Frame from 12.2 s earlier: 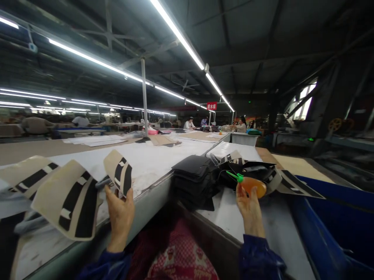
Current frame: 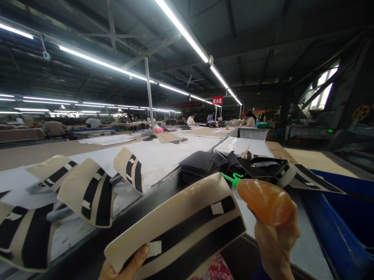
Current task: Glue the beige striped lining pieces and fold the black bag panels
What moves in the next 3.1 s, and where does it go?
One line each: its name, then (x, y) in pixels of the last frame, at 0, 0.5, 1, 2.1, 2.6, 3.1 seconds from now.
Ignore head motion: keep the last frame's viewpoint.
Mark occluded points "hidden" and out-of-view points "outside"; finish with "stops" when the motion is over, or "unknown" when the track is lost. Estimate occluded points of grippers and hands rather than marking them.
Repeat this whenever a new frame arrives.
orange glue bottle with green nozzle: (263, 201) (272, 190) (278, 184) (310, 178) (305, 193) (261, 188)
beige lining piece with black stripes: hidden (170, 171) (159, 160) (155, 163) stops
beige lining piece with black stripes: hidden hidden hidden (235, 178) (226, 190) (203, 215)

